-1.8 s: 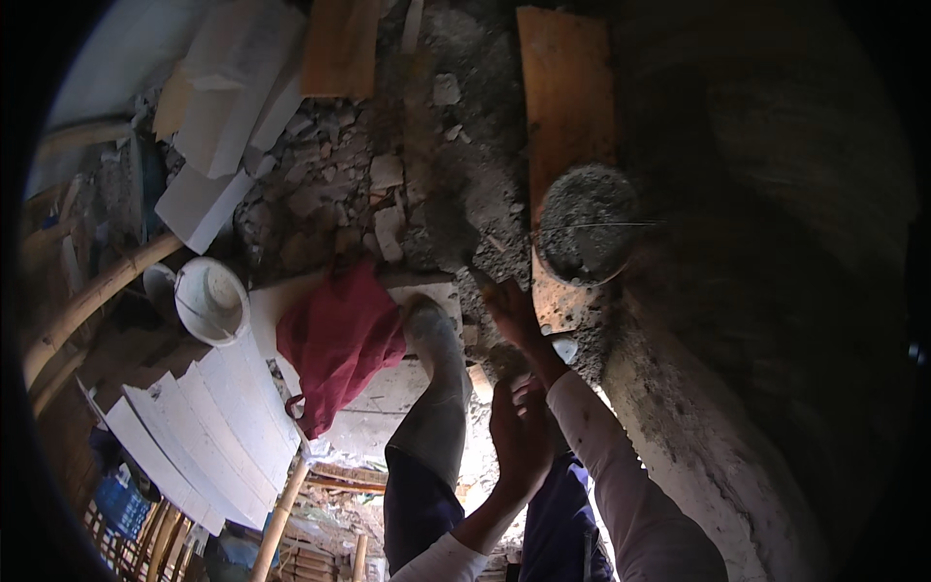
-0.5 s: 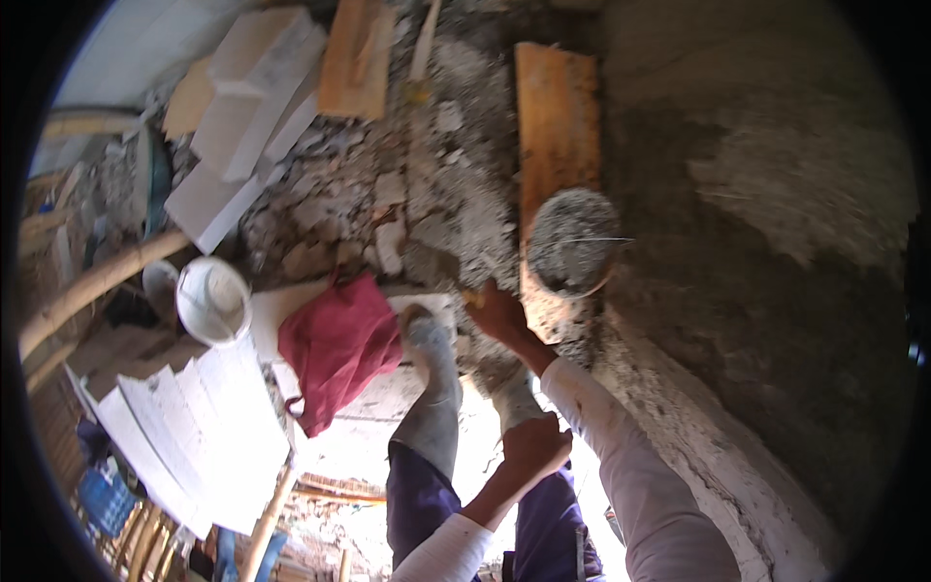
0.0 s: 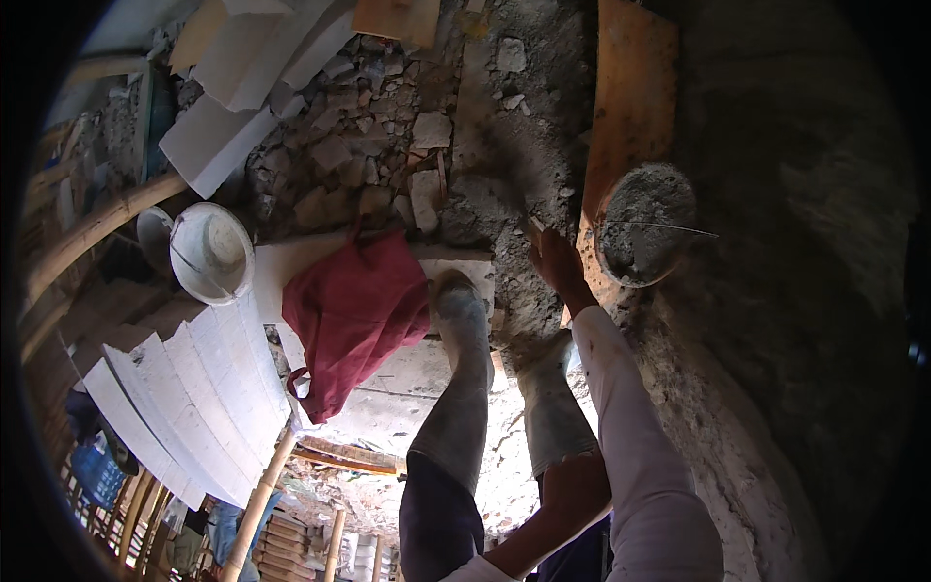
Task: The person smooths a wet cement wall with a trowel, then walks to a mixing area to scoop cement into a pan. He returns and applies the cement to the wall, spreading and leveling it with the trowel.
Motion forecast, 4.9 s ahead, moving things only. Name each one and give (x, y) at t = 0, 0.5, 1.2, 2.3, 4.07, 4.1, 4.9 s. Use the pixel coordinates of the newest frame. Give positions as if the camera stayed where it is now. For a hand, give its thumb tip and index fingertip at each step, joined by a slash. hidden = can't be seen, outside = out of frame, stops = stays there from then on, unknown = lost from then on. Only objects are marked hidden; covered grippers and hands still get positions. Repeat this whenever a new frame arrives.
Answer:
wooden-handled trowel: (512, 196) (472, 234) (783, 234) (478, 220) (625, 277) (617, 293) (712, 187)
left hand: (609, 476)/(594, 473) (612, 468)/(591, 470) (618, 447)/(588, 435) (619, 474)/(598, 476) (613, 474)/(584, 467) (614, 474)/(584, 467) (630, 465)/(597, 468)
right hand: (530, 247)/(543, 238) (507, 289)/(524, 277) (768, 292)/(752, 281) (517, 232)/(521, 208) (635, 349)/(648, 346) (628, 360)/(641, 358) (728, 212)/(742, 198)

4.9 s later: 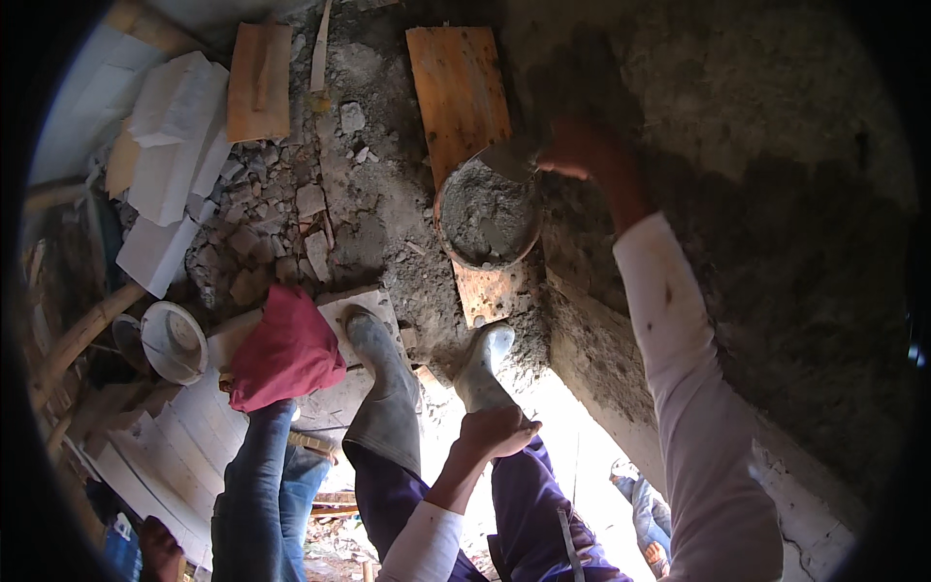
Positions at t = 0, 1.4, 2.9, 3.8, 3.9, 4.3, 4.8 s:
wooden-handled trowel: (519, 157) (507, 251) (494, 246) (503, 253) (486, 240) (332, 429) (531, 210)
left hand: (539, 425)/(514, 437) (542, 427)/(512, 437) (418, 503)/(382, 492) (417, 482)/(385, 472) (418, 479)/(386, 469) stops
right hand: (540, 171)/(559, 152) (519, 298)/(529, 301) (503, 270)/(515, 262) (511, 298)/(527, 292) (506, 305)/(513, 289) (462, 380)/(464, 372) (545, 264)/(543, 258)

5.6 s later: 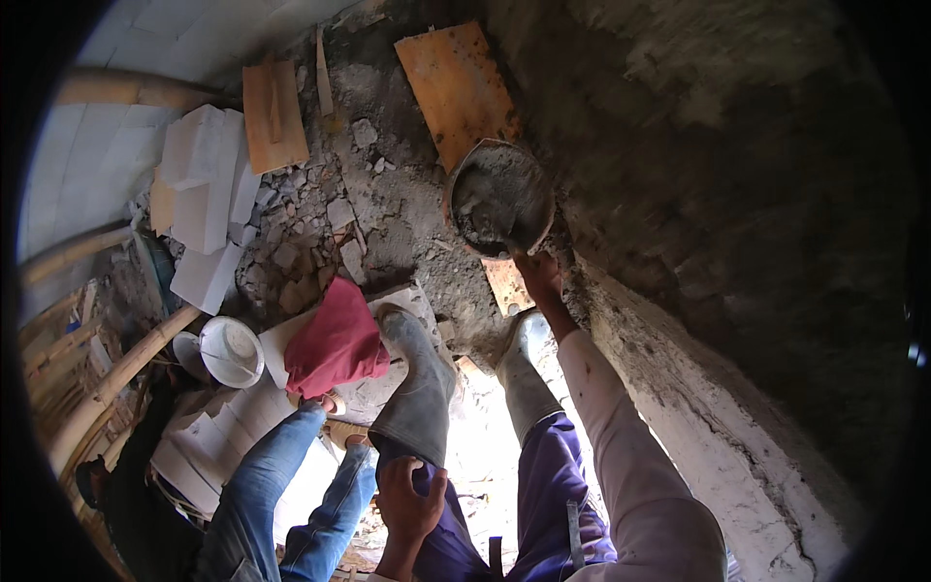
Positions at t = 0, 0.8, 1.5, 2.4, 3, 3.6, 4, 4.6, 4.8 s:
wooden-handled trowel: (502, 233) (515, 236) (503, 210) (512, 216) (518, 220) (531, 199) (530, 211) (530, 216) (520, 227)
left hand: (443, 472)/(420, 466) (439, 468)/(417, 463) (439, 470)/(414, 462) (440, 471)/(414, 459) (446, 471)/(417, 456) (436, 460)/(409, 448) stops
right hand: (514, 261)/(529, 257) (529, 271)/(548, 266) (521, 243)/(518, 232) (526, 238)/(525, 227) (535, 239)/(531, 225) (554, 229)/(549, 215) (550, 233)/(551, 220) (542, 238)/(544, 228) (526, 251)/(527, 244)

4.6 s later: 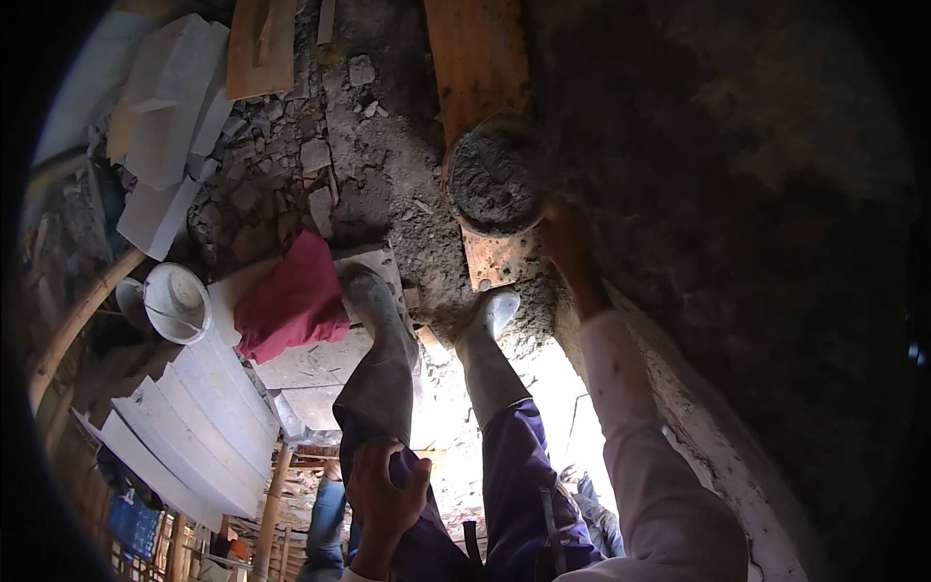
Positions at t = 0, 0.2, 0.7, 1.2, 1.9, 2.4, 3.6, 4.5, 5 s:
wooden-handled trowel: (529, 196) (516, 205) (523, 208) (522, 201) (528, 212) (513, 214) (544, 273) (554, 342) (495, 347)
dark mortar bucket: (499, 176) (499, 176) (499, 176) (499, 176) (499, 176) (499, 176) (498, 173) (380, 319) (363, 320)
left hand: (426, 460)/(396, 447) (422, 457)/(392, 444) (419, 455)/(392, 445) (425, 457)/(400, 446) (429, 460)/(406, 447) (408, 453)/(390, 445) (521, 194)/(513, 174) (418, 345)/(408, 339) (354, 345)/(339, 327)
right hand: (537, 221)/(541, 212) (517, 232)/(519, 224) (526, 236)/(525, 223) (517, 231)/(517, 223) (512, 234)/(516, 220) (517, 260)/(532, 247) (534, 330)/(541, 336) (559, 391)/(565, 386) (513, 400)/(523, 396)

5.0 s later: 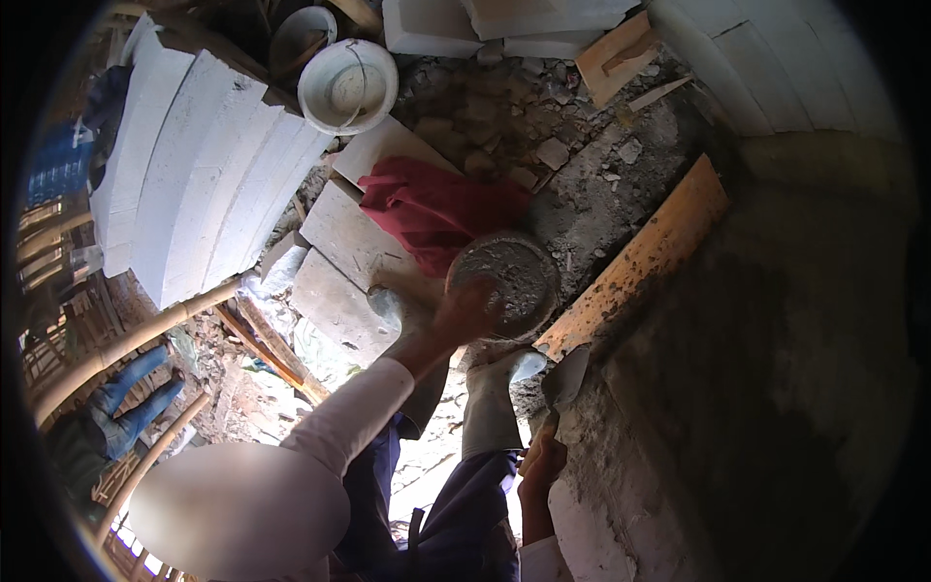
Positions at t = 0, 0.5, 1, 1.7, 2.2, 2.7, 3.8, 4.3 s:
wooden-handled trowel: (561, 390) (563, 379) (556, 368) (553, 376) (530, 245) (548, 310) (542, 342) (572, 300)
red cloth bag: (433, 211) (422, 220) (310, 264) (119, 230) (150, 188) (136, 199) stops
left hand: (497, 298)/(497, 274) (388, 265)/(386, 262) (287, 299)/(292, 292) (68, 288)/(66, 269) (125, 221)/(116, 206) (206, 353)/(166, 332) (376, 427)/(346, 391) (371, 426)/(344, 392)
right hand: (545, 435)/(542, 438) (546, 429)/(544, 436) (543, 419)/(546, 426) (545, 420)/(556, 422) (550, 262)/(557, 259) (559, 353)/(562, 340) (552, 383)/(565, 374) (576, 328)/(573, 331)

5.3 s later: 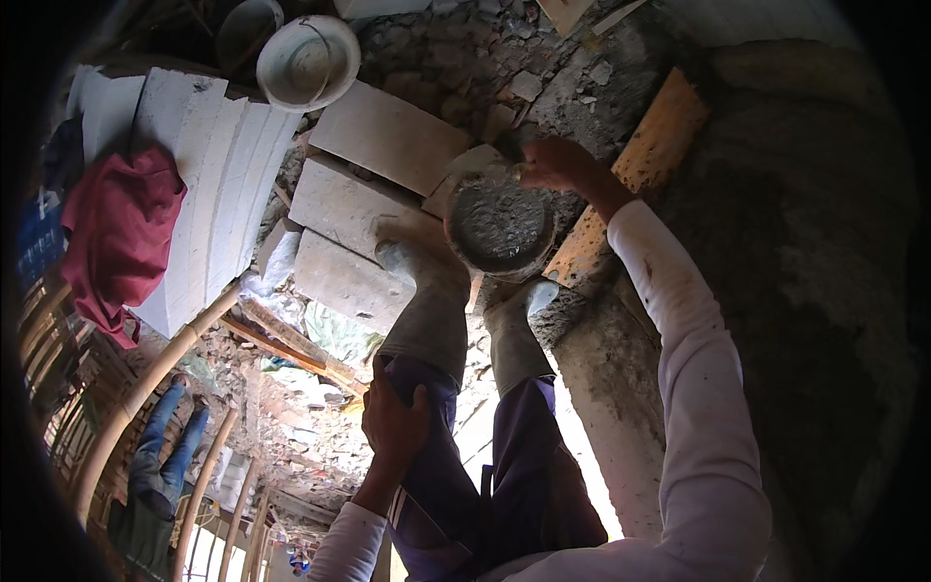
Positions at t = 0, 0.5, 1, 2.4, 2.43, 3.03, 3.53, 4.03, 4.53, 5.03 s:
wooden-handled trowel: (503, 173) (512, 228) (508, 247) (514, 256) (505, 259) (760, 223) (540, 240) (508, 249) (503, 253) (515, 226)
left hand: (421, 393)/(375, 361) (432, 397)/(387, 368) (434, 395)/(392, 364) (429, 365)/(387, 333) (430, 362)/(388, 330) (425, 348)/(386, 312) (435, 380)/(399, 351) (443, 383)/(405, 356) (440, 376)/(406, 347) (443, 361)/(407, 329)
right hand: (529, 182)/(540, 169) (515, 252)/(529, 241) (505, 267)/(520, 271) (544, 324)/(557, 301) (550, 330)/(562, 301) (742, 257)/(730, 251) (538, 267)/(549, 263) (517, 286)/(529, 284) (515, 292)/(531, 286) (568, 289)/(577, 270)

